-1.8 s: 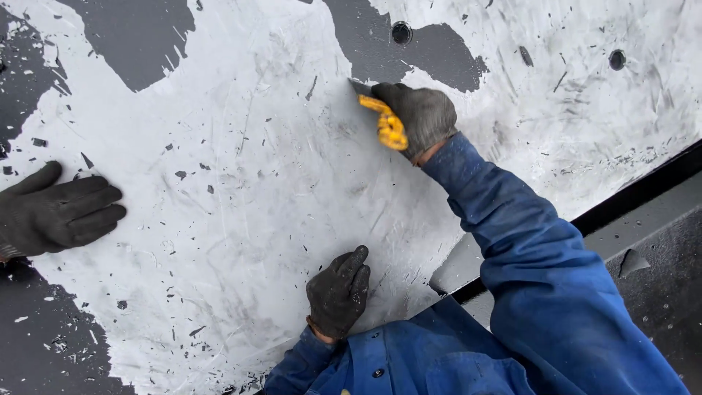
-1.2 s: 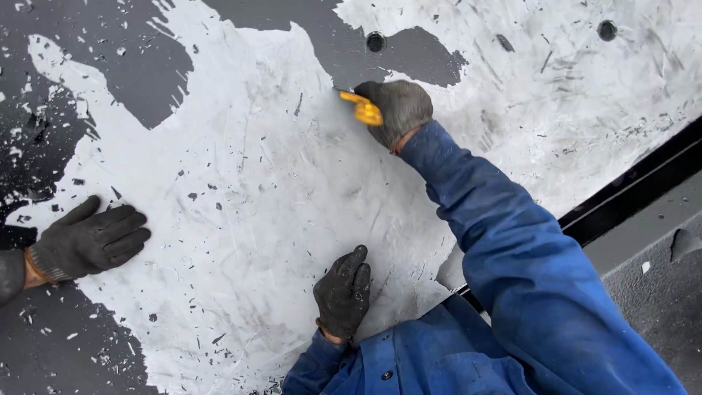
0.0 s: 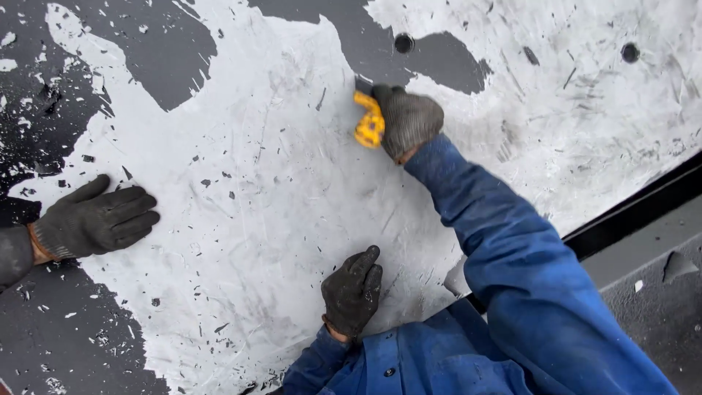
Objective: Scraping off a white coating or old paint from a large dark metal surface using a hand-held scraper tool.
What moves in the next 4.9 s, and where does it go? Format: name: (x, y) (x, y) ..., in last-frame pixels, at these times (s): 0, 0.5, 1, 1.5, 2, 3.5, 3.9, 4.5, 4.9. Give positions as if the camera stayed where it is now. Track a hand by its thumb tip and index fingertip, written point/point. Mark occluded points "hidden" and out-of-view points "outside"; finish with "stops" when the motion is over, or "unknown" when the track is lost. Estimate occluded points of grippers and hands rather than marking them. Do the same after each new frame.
yellow-handled metal scraper: (369, 105) (366, 122) (348, 95) (351, 113) (332, 99) (320, 128) (311, 142) (312, 55) (316, 55)
left hand: (375, 270)/(373, 252) (375, 272)/(375, 253) (374, 268)/(373, 249) (374, 270)/(374, 253) (372, 272)/(372, 254) (376, 272)/(376, 252) (341, 210)/(313, 177) (329, 60)/(321, 62) (329, 51)/(314, 56)
right hand: (382, 113)/(383, 98) (373, 119)/(375, 108) (360, 102)/(368, 91) (362, 112)/(366, 97) (349, 84)/(360, 99) (326, 109)/(319, 89) (326, 133)/(330, 118) (529, 35)/(563, 5) (526, 35)/(553, 10)

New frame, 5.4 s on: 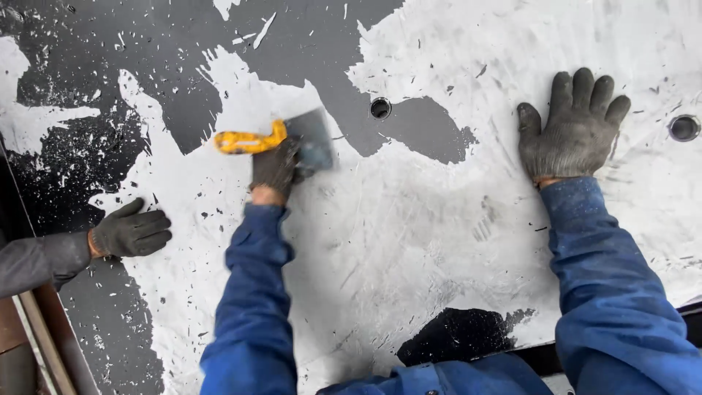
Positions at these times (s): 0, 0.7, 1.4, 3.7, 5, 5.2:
yellow-handled metal scraper: (281, 136) (289, 90) (277, 96) (357, 167) (353, 182) (363, 210)
left hand: (290, 141)/(289, 142) (300, 113)/(300, 115) (296, 116)/(291, 117) (348, 181)/(349, 171) (340, 169)/(337, 155) (351, 205)/(354, 178)
right hand: (527, 101)/(568, 73) (533, 74)/(571, 48) (530, 50)/(563, 20) (514, 28)/outside (532, 42)/(551, 66) (532, 45)/(543, 22)

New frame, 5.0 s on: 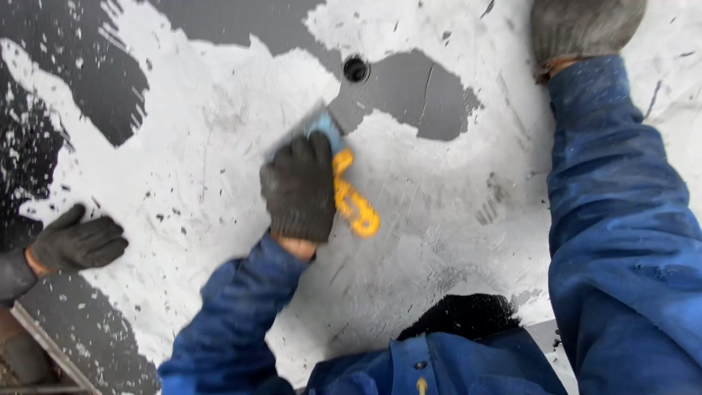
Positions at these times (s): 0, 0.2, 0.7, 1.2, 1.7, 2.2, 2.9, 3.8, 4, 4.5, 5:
yellow-handled metal scraper: (332, 170) (347, 205) (348, 189) (343, 196) (352, 169) (343, 179) (262, 204) (280, 132) (262, 139) (254, 164) (278, 177)
left hand: (315, 155)/(309, 140) (333, 199)/(333, 168) (335, 187)/(336, 155) (335, 191)/(339, 151) (351, 153)/(337, 132) (335, 169)/(333, 141) (267, 187)/(257, 172) (299, 123)/(301, 108) (277, 138)/(268, 101) (271, 152)/(263, 144) (286, 160)/(284, 153)
right hand: outside outside (356, 162)/(354, 144) (334, 172)/(362, 162) (358, 151)/(355, 115) (336, 175)/(354, 135) (312, 212)/(320, 201) (504, 91)/(557, 53) (491, 83)/(550, 50) (502, 70)/(550, 31) (506, 66)/(558, 32)

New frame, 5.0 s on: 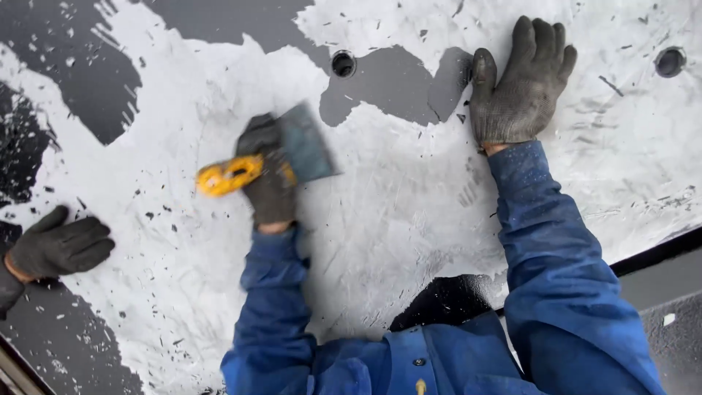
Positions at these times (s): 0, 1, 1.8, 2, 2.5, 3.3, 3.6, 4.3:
yellow-handled metal scraper: (270, 160) (303, 139) (302, 169) (311, 142) (296, 177) (257, 115) (259, 103) (280, 94)
left hand: (278, 143)/(275, 136) (304, 120)/(303, 120) (306, 141)/(306, 141) (304, 159)/(305, 155) (295, 168)/(295, 156) (250, 106)/(247, 95) (252, 93)/(244, 84) (276, 82)/(271, 65)

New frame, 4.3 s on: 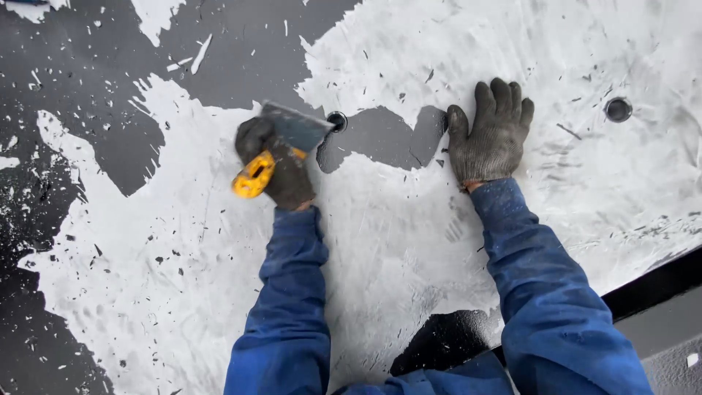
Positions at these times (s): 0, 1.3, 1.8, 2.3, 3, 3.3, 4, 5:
yellow-handled metal scraper: (282, 148) (318, 197) (376, 79) (332, 86) (347, 31) (320, 27) (322, 13) (298, 32)
left hand: (278, 139)/(274, 126) (334, 200)/(298, 185) (276, 161)/(254, 148) (277, 165)/(257, 149) (276, 162)/(256, 147) (280, 157)/(266, 146) (276, 158)/(258, 146) (281, 161)/(260, 151)
right hand: (450, 111)/(478, 86) (350, 226)/(358, 178) (367, 35)/(366, 26) (299, 58)/(310, 51) outside (292, 12)/outside (305, 13)/(312, 2) (274, 31)/(275, 17)

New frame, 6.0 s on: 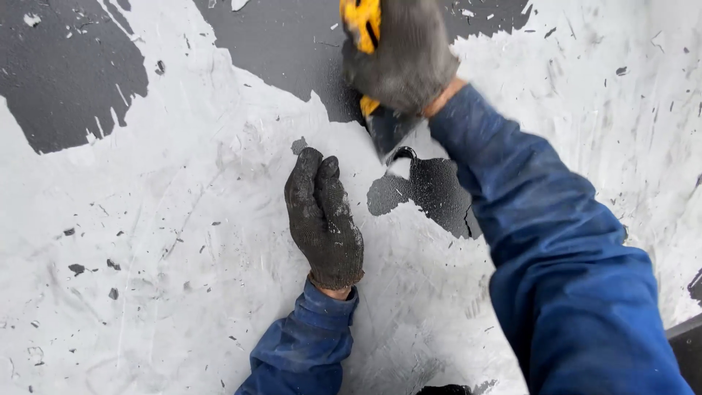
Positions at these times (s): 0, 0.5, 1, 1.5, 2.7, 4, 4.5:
yellow-handled metal scraper: (378, 88) (375, 92) (381, 186) (394, 174) (362, 183) (335, 173) (342, 160)
left hand: (331, 178)/(316, 157) (314, 188)/(298, 153) (303, 181)/(287, 150) (304, 175)/(289, 144) (296, 179)/(283, 147) (282, 183)/(277, 156) (290, 174)/(280, 144)
right hand: (340, 60)/(340, 4) (345, 42)/(347, 4) (369, 180)/(355, 162) (395, 151)/(384, 137) (370, 174)/(355, 139) (337, 174)/(343, 119) (344, 152)/(354, 111)

